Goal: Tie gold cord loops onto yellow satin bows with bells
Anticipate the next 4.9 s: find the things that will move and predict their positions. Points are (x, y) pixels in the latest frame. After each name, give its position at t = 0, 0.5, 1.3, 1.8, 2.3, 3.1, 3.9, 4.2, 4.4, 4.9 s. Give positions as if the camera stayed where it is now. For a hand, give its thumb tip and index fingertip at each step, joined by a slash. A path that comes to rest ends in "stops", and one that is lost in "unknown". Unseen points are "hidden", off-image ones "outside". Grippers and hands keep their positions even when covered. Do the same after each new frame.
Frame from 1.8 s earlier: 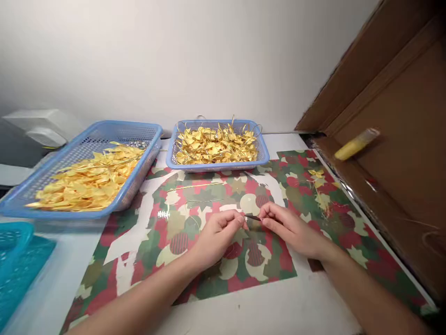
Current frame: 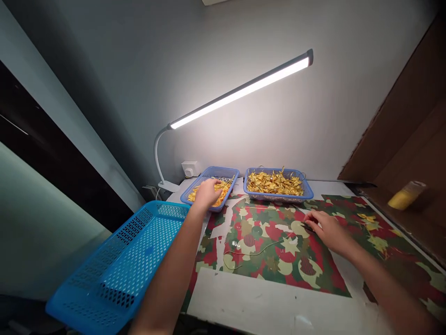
bunch of small metal bells: (224, 180) (226, 180) (228, 180) (223, 181) (224, 181) (228, 180) (230, 151) (263, 194) (259, 202) (255, 207)
left hand: (223, 188)/(222, 183) (228, 179)/(226, 176) (230, 183)/(230, 179) (220, 184)/(219, 181) (222, 183)/(221, 178) (229, 182)/(229, 178) (235, 154)/(234, 154) (264, 196)/(259, 199) (262, 209)/(260, 206) (254, 200)/(252, 204)
right hand: (305, 218)/(305, 224) (300, 234)/(295, 238) (298, 235)/(295, 239) (297, 237)/(294, 240) (294, 238)/(292, 242) (296, 237)/(291, 242) (297, 237)/(292, 241) (297, 237)/(292, 241) (298, 236)/(293, 240) (264, 225)/(263, 216)

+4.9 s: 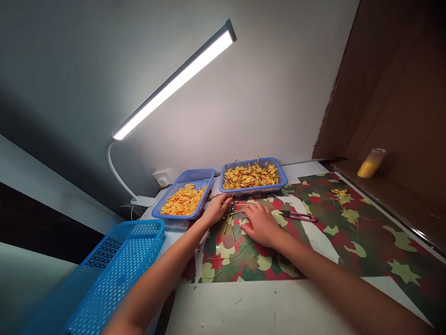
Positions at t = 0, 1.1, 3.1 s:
bunch of small metal bells: (231, 207) (221, 213) (181, 206)
left hand: (231, 199)/(231, 203) (210, 197)/(217, 205) (223, 201)/(228, 220)
right hand: (242, 224)/(242, 214) (239, 210)/(238, 212) (185, 189)/(187, 188)

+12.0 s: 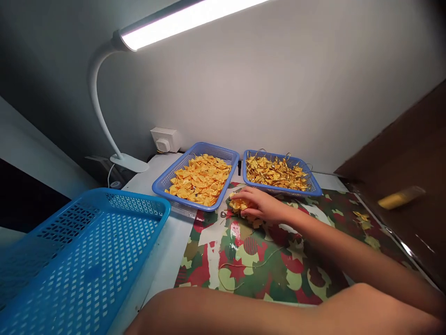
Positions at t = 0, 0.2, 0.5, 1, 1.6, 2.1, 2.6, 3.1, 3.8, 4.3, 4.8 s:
handful of yellow satin bows: (240, 205) (244, 214) (248, 212) stops
yellow satin bow: hidden hidden (265, 226) (276, 231) (290, 237) (288, 255) (306, 290) (313, 283) (294, 266) (293, 271) (289, 270)
right hand: (241, 212)/(231, 200) (248, 213)/(235, 199) (268, 215)/(262, 210) (282, 230)/(286, 234) (301, 246)/(297, 231) (296, 260)/(300, 262) (317, 278)/(307, 279) (323, 274)/(313, 277) (303, 265)/(302, 266) (295, 263)/(296, 267) (290, 260)/(294, 266)

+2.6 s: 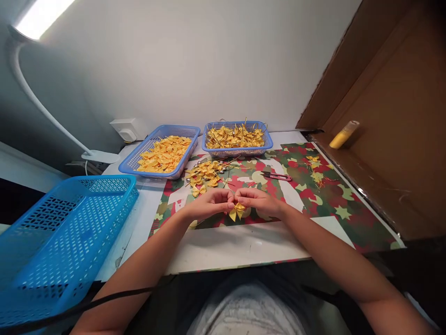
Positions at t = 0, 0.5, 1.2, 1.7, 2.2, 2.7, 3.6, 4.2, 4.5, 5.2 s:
yellow satin bow: (237, 211) (238, 204) (230, 199) (233, 204) (233, 205) (234, 205) (235, 211) (234, 207) (234, 207) (240, 179)
left hand: (236, 206)/(227, 208) (236, 199)/(231, 196) (232, 194)/(230, 186) (229, 201)/(228, 202) (231, 200)/(227, 204) (232, 203)/(229, 202) (236, 206)/(225, 210) (237, 199)/(224, 206) (238, 199)/(225, 205) (201, 196)/(200, 195)
right hand: (236, 198)/(240, 205) (240, 194)/(242, 202) (234, 195)/(236, 197) (235, 199)/(236, 201) (236, 200)/(239, 202) (237, 202)/(240, 206) (234, 205)/(240, 210) (236, 199)/(243, 204) (235, 199)/(244, 203) (245, 177)/(245, 175)

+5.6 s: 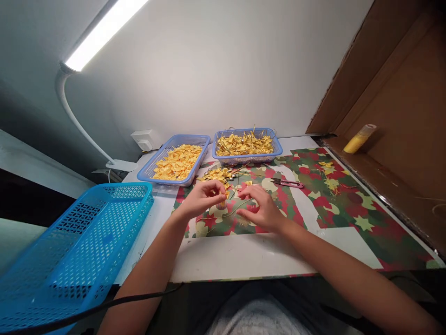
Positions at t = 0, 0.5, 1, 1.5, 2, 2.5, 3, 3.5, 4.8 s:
yellow satin bow: (225, 195) (242, 203) (244, 202) (244, 213) (242, 210) (242, 218) (242, 222) (245, 195) (241, 183)
yellow satin bow: hidden hidden hidden hidden hidden (223, 188) (223, 188) (223, 190) (241, 203)
left hand: (229, 197)/(224, 198) (239, 194)/(240, 188) (245, 205)/(245, 196) (240, 207)/(238, 210) (239, 208)/(236, 210) (241, 213)/(238, 214) (241, 219)/(234, 222) (227, 195)/(225, 193) (242, 206)/(243, 204)
right hand: (236, 210)/(239, 201) (245, 205)/(246, 211) (248, 199)/(252, 206) (246, 206)/(251, 213) (247, 208)/(248, 209) (245, 213)/(252, 218) (243, 215)/(251, 221) (250, 195)/(255, 202) (244, 202)/(247, 208)

